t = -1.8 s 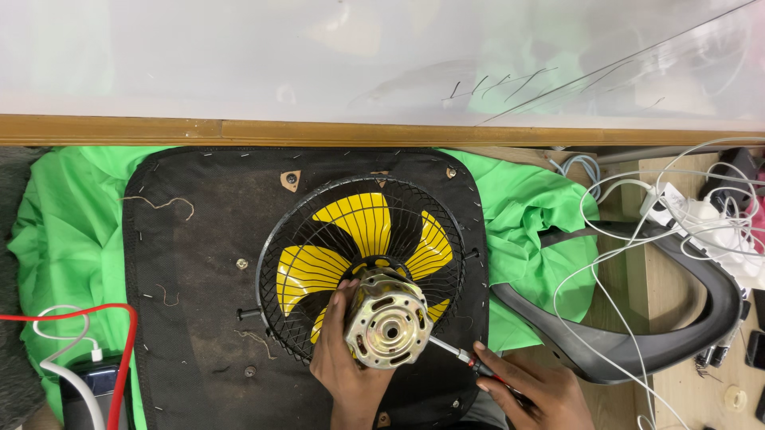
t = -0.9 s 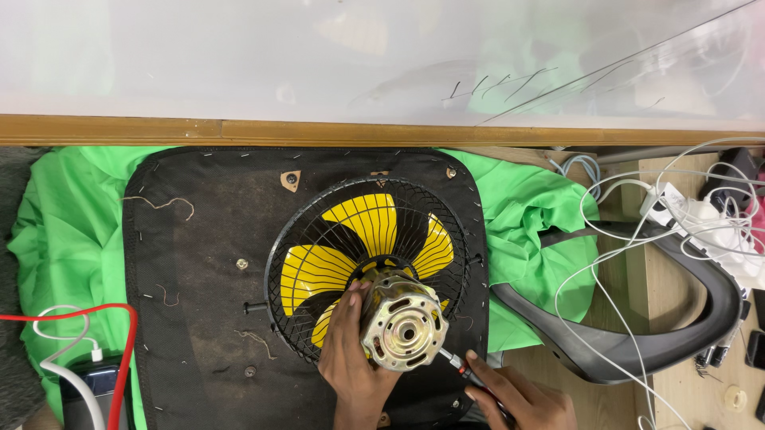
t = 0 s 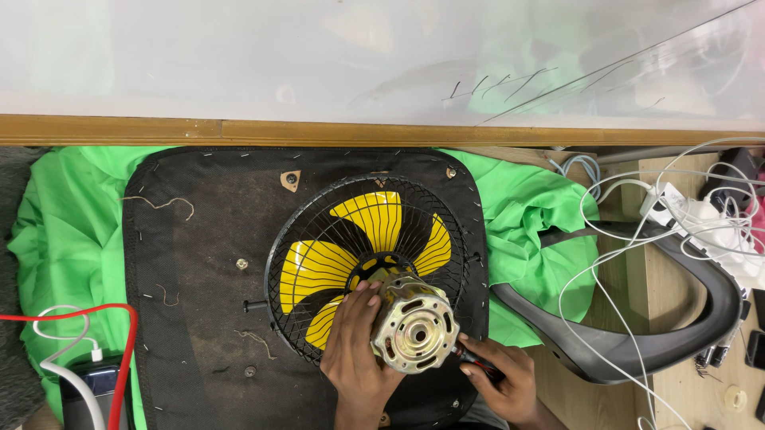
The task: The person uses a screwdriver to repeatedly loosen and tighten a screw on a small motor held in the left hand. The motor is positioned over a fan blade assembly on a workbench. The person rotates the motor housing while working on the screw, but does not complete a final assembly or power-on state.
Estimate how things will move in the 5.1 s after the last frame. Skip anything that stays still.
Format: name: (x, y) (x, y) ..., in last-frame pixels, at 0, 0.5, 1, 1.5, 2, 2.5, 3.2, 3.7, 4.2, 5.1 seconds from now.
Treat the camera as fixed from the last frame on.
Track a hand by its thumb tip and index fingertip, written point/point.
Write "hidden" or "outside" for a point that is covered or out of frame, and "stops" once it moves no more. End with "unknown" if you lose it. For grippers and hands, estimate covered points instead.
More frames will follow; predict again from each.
red and black screwdriver: (465, 355) (465, 351) (465, 344) (464, 347) (463, 362) (470, 360) (460, 359) (450, 355) (449, 354) (472, 357)
left hand: (419, 325)/(372, 294) (425, 326)/(375, 296) (433, 331)/(379, 294) (427, 334)/(381, 295) (408, 341)/(351, 282) (420, 318)/(362, 282) (427, 317)/(359, 279) (423, 315)/(360, 280) (420, 313)/(362, 284) (411, 308)/(363, 286)
right hand: (462, 367)/(466, 335) (453, 368)/(461, 336) (452, 359)/(451, 333) (457, 361)/(450, 342) (484, 376)/(462, 359) (486, 377)/(467, 359) (473, 365)/(448, 365) (465, 359)/(439, 362) (456, 362)/(436, 359) (483, 383)/(481, 341)

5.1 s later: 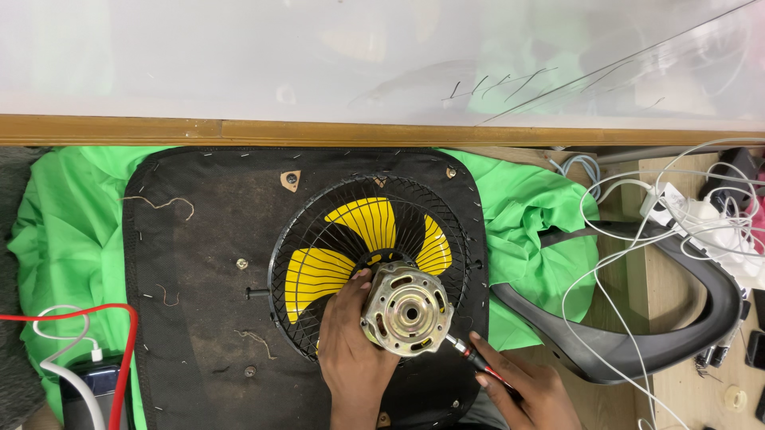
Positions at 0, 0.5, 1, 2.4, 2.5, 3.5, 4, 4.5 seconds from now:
caged yellow-bladed fan with metal motor: (387, 272) (388, 271) (387, 274) (391, 274) (391, 274) (383, 275) (375, 277) (372, 280)
red and black screwdriver: (471, 355) (466, 350) (462, 352) (470, 345) (470, 346) (485, 358) (500, 357) (488, 352)
left hand: (410, 306)/(362, 284) (421, 312)/(360, 280) (407, 308)/(367, 290) (409, 300)/(377, 281) (412, 301)/(377, 280) (414, 322)/(355, 289) (420, 328)/(345, 299) (382, 363)/(314, 335)
right hand: (482, 381)/(480, 340) (472, 368)/(468, 330) (469, 357)/(451, 331) (460, 352)/(446, 339) (458, 350)/(447, 341) (505, 386)/(495, 347) (518, 383)/(508, 343) (503, 379)/(499, 341)

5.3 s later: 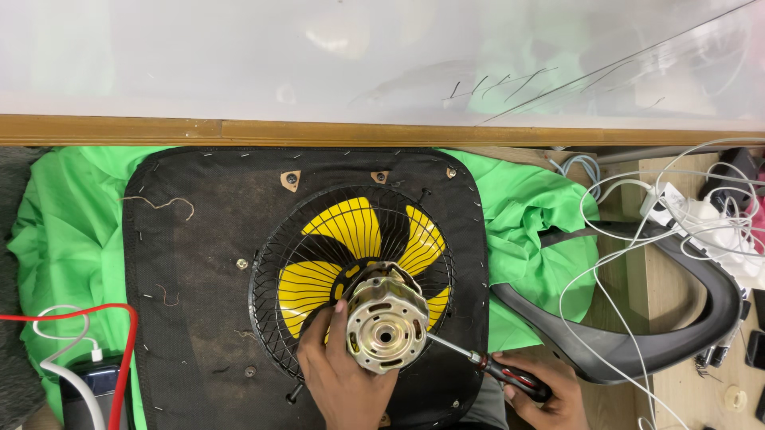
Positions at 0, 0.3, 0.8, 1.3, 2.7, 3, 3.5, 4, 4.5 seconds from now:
red and black screwdriver: (486, 363) (493, 359) (479, 369) (485, 371) (469, 335) (470, 337) (463, 343) (461, 343) (454, 345)
left hand: (399, 334)/(336, 303) (397, 350)/(333, 311) (378, 345)/(310, 303) (380, 345)/(318, 304) (392, 332)/(331, 298) (397, 329)/(353, 292) (412, 311)/(366, 289) (412, 309)/(342, 267) (406, 305)/(360, 280)
right hand: (509, 390)/(504, 358) (518, 388)/(511, 356) (504, 392)/(508, 365) (516, 402)/(515, 369) (500, 345)/(483, 325) (495, 341)/(473, 329) (473, 360)/(456, 336) (473, 354)/(452, 346) (462, 347)/(440, 352)

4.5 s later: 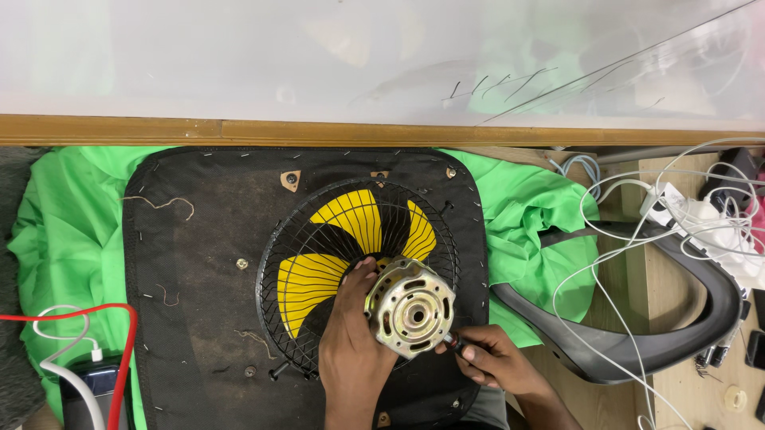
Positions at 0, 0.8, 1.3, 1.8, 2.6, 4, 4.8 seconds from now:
red and black screwdriver: (457, 344) (455, 346) (453, 347) (453, 346) (453, 347) (452, 344) (449, 359)
left hand: (409, 304)/(364, 279) (399, 295)/(349, 272) (404, 302)/(357, 277) (413, 302)/(357, 271) (406, 299)/(353, 274) (414, 298)/(359, 274) (407, 315)/(361, 286)
right hand: (464, 346)/(442, 351) (459, 357)/(445, 359) (461, 357)/(444, 359) (467, 348)/(442, 355) (468, 361)/(442, 344) (466, 341)/(439, 327) (458, 360)/(436, 343)

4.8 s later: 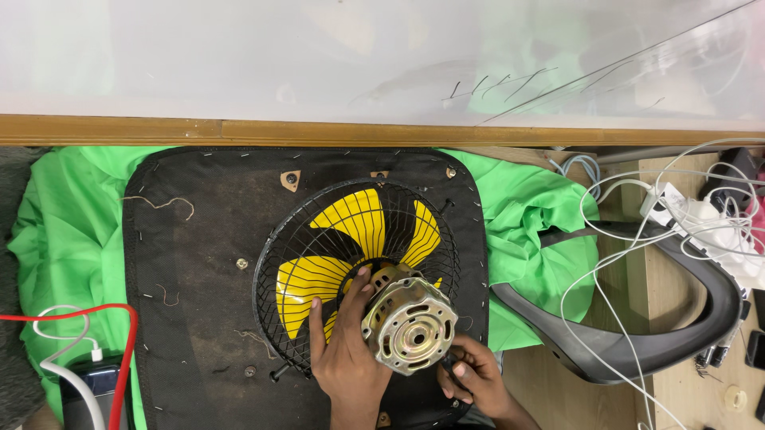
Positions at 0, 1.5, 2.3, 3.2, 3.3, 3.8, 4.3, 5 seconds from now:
red and black screwdriver: (449, 360) (470, 335) (453, 343) (453, 343) (454, 344) (468, 350) (453, 332) (449, 345)
right hand: (458, 361)/(436, 343) (480, 352)/(466, 316) (456, 362)/(454, 323) (448, 350)/(440, 320) (447, 352)/(440, 321) (477, 372)/(472, 332) (455, 349)/(455, 310) (456, 342)/(434, 314)

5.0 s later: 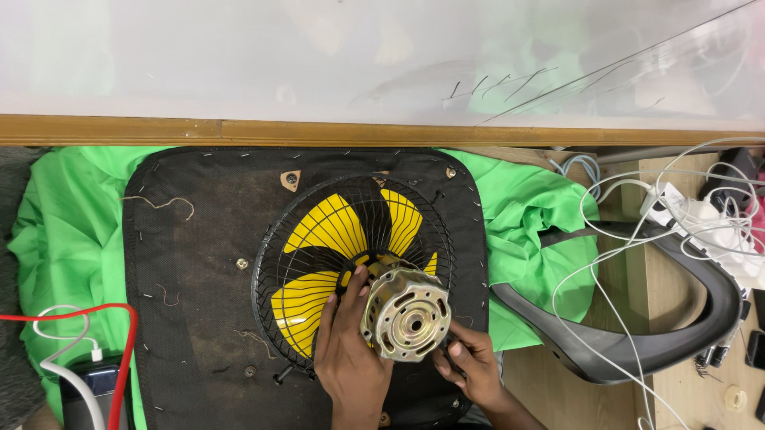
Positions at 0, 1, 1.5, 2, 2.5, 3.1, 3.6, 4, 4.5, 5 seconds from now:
caged yellow-bladed fan with metal motor: (373, 277) (371, 274) (363, 278) (376, 278) (407, 303) stops
red and black screwdriver: (448, 345) (475, 351) (487, 345) (481, 329) (502, 340) (490, 324) (497, 325) (490, 321) (489, 328) (494, 331)
left hand: (399, 309)/(361, 292) (398, 311)/(348, 280) (404, 322)/(337, 293) (395, 333)/(353, 282) (396, 365)/(410, 282) (383, 350)/(385, 309) (440, 349)/(374, 307) (413, 357)/(398, 293) (423, 358)/(390, 297) (423, 355)/(401, 304)
right hand: (455, 342)/(433, 314) (491, 375)/(480, 339) (499, 369)/(493, 333) (496, 356)/(482, 320) (499, 363)/(493, 327) (458, 354)/(464, 304) (467, 350)/(471, 313) (473, 351)/(460, 298) (461, 366)/(457, 293) (439, 384)/(462, 303)

